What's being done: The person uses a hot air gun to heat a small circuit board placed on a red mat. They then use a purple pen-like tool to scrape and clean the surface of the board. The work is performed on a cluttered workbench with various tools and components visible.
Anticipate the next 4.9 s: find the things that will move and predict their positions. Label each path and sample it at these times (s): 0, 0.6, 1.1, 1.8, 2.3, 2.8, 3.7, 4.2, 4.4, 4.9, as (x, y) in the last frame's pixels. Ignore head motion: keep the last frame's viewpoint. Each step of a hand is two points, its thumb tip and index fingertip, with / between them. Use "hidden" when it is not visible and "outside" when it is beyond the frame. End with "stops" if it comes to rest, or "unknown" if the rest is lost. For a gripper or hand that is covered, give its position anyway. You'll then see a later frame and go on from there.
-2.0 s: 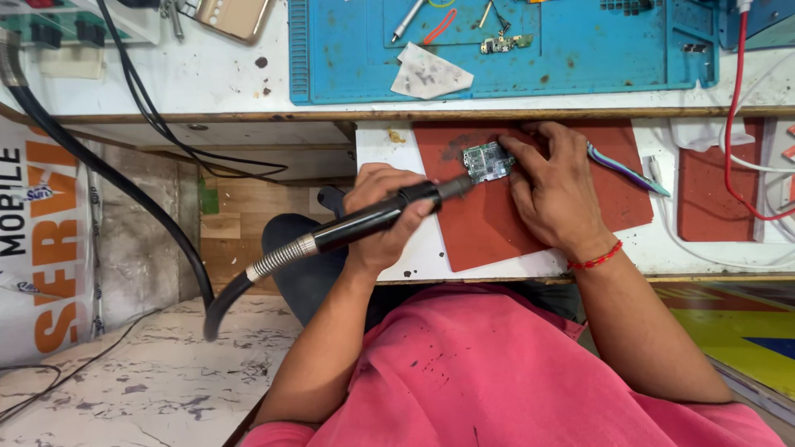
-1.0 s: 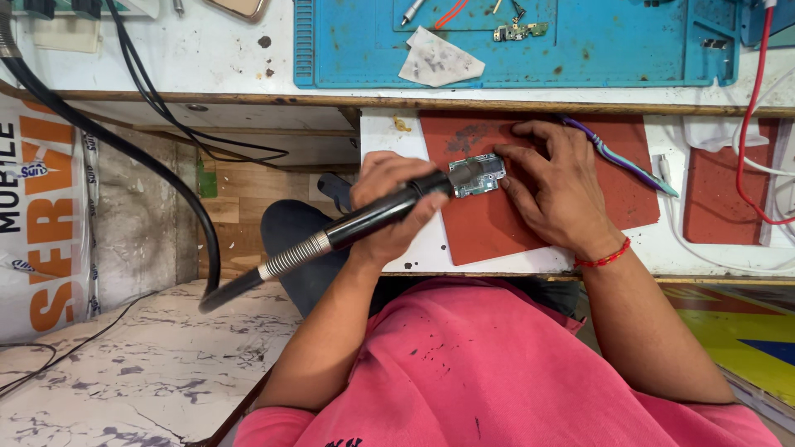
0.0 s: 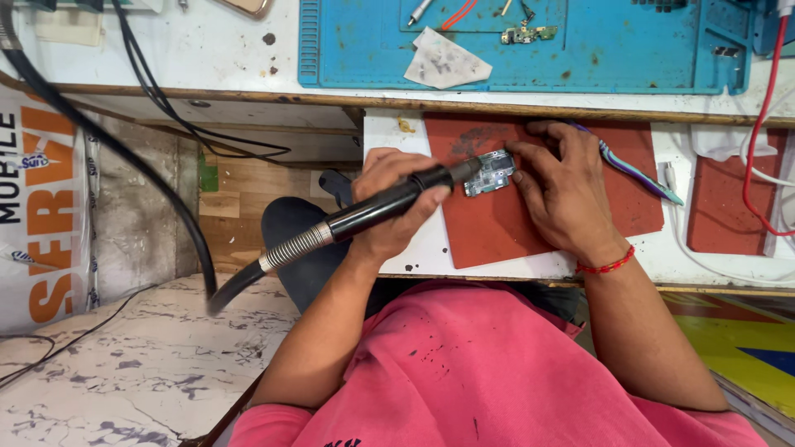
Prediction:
black hot air gun: (375, 211) (369, 211) (360, 214) (367, 217) (357, 213) (365, 239) (361, 232) (359, 227) (369, 235) (361, 228)
small green circuit board: (489, 173) (483, 176) (487, 173) (490, 163) (488, 162) (486, 175) (482, 172) (478, 165) (475, 174) (472, 175)
left hand: (448, 190)/(433, 169) (440, 187)/(426, 168) (435, 199)/(428, 181) (439, 201)/(429, 180) (428, 194)/(418, 178) (432, 219)/(420, 201) (428, 203)/(412, 184) (427, 192)/(405, 176) (444, 222)/(427, 192) (429, 196)/(406, 170)
right hand: (517, 177)/(511, 145) (508, 195)/(495, 152) (506, 195)/(501, 155) (520, 177)/(505, 143) (504, 194)/(491, 143) (499, 196)/(477, 156) (506, 190)/(483, 148) (503, 183)/(485, 141) (504, 191)/(480, 153) (499, 179)/(485, 143)

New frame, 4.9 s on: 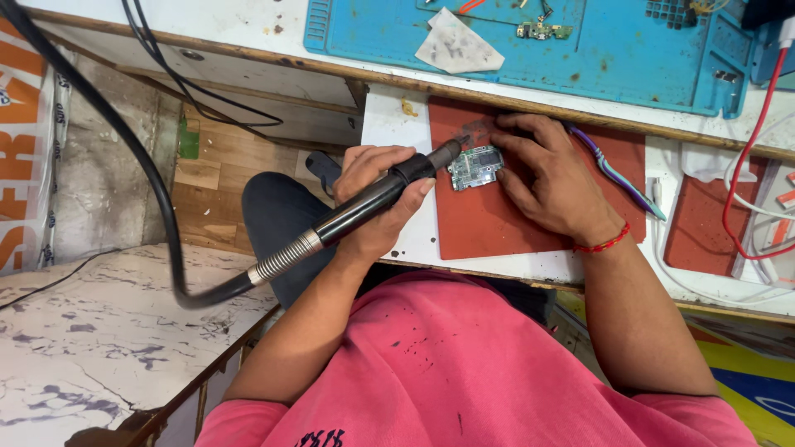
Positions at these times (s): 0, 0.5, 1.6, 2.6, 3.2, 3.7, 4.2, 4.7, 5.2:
left hand: (434, 182)/(411, 152) (440, 189)/(413, 155) (437, 190)/(415, 163) (445, 214)/(431, 175) (438, 189)/(416, 162) (444, 207)/(429, 174) (448, 218)/(433, 177) (442, 196)/(422, 165) (438, 195)/(421, 169)

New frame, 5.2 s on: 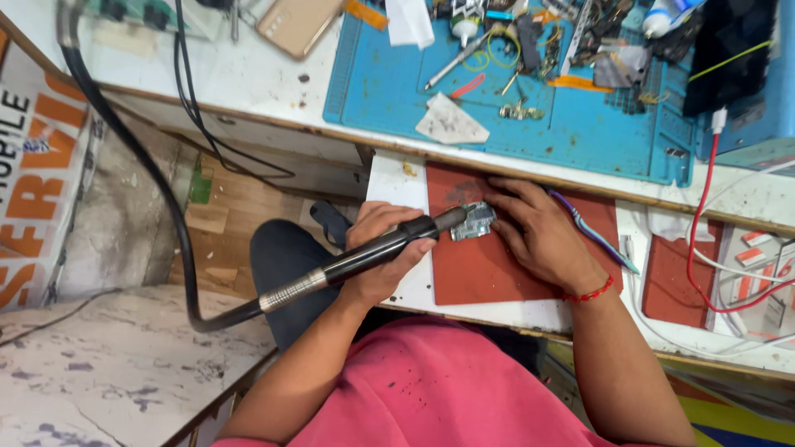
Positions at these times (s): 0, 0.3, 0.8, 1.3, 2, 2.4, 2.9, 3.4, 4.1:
small green circuit board: (473, 221) (472, 226) (475, 215) (486, 211) (483, 219) (484, 216) (483, 217) (479, 219) (477, 212)
left hand: (434, 242)/(419, 219) (435, 244)/(418, 221) (419, 232)/(406, 214) (442, 252)/(427, 227) (441, 254)/(430, 230) (431, 239)/(419, 219) (431, 239)/(418, 222) (431, 242)/(416, 223) (425, 230)/(408, 210)

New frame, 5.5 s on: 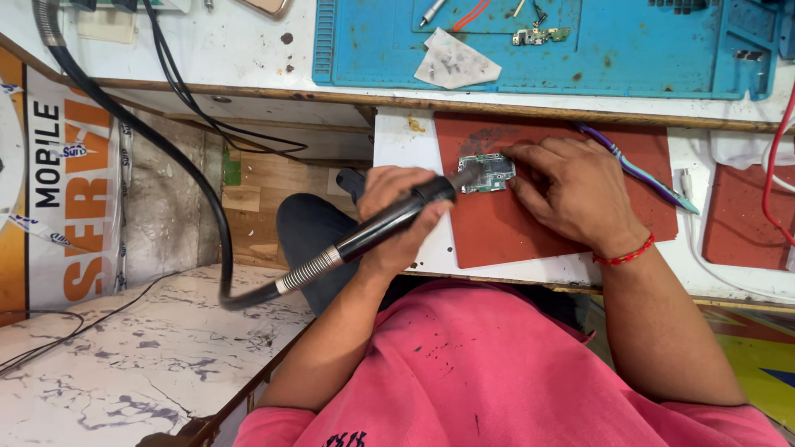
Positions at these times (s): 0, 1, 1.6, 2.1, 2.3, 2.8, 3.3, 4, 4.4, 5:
small green circuit board: (487, 173) (493, 182) (505, 169) (508, 167) (507, 168) (505, 170) (505, 175) (501, 165) (499, 170) (490, 167)
left hand: (452, 206)/(431, 181) (453, 206)/(429, 177) (450, 210)/(433, 186) (444, 199)/(423, 174) (448, 203)/(430, 184) (441, 195)/(422, 175) (448, 206)/(431, 185) (452, 219)/(436, 189) (442, 198)/(422, 178) (454, 225)/(436, 188)
right hand: (516, 183)/(510, 153) (521, 189)/(512, 161) (532, 177)/(526, 149) (536, 174)/(530, 145) (536, 177)/(522, 143) (530, 189)/(509, 149) (530, 191)/(508, 153) (524, 177)/(525, 138) (522, 182)/(512, 142) (512, 186)/(512, 149)

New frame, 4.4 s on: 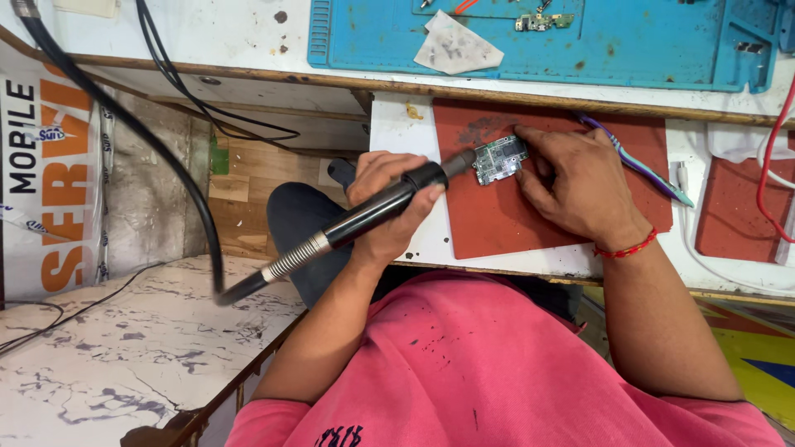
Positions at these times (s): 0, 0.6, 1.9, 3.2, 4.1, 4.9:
small green circuit board: (499, 159) (491, 156) (494, 153) (484, 162) (477, 164) (480, 171)
left hand: (442, 186)/(422, 165) (454, 214)/(437, 175) (446, 209)/(428, 178) (446, 195)/(430, 171) (453, 215)/(440, 181) (449, 190)/(428, 161)
right hand: (523, 172)/(514, 131) (512, 176)/(513, 138) (521, 162)/(516, 132) (512, 172)/(508, 141) (506, 178)/(500, 140) (506, 176)/(497, 142)

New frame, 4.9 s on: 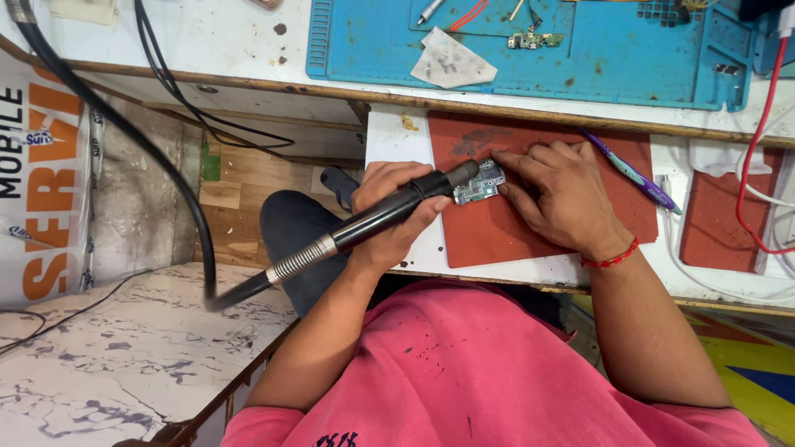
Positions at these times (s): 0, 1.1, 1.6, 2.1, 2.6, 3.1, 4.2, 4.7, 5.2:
black hot air gun: (376, 217) (368, 234) (364, 227) (366, 224) (372, 228) (376, 231) (371, 235) (374, 225) (367, 214)
small green circuit board: (478, 183) (490, 167) (486, 168) (488, 177) (484, 183) (482, 183) (495, 199) (498, 190) (497, 179)
left hand: (449, 201)/(428, 173) (441, 217)/(427, 193) (433, 200)/(416, 182) (433, 192)/(414, 177) (446, 215)/(429, 191) (449, 229)/(438, 199) (444, 215)/(424, 201) (447, 214)/(435, 203) (439, 195)/(422, 178)
right hand: (503, 188)/(495, 155) (508, 189)/(501, 147) (521, 184)/(500, 142) (511, 192)/(500, 147) (509, 198)/(499, 159) (516, 197)/(500, 162) (525, 202)/(515, 172) (514, 212)/(501, 160) (527, 191)/(505, 152)

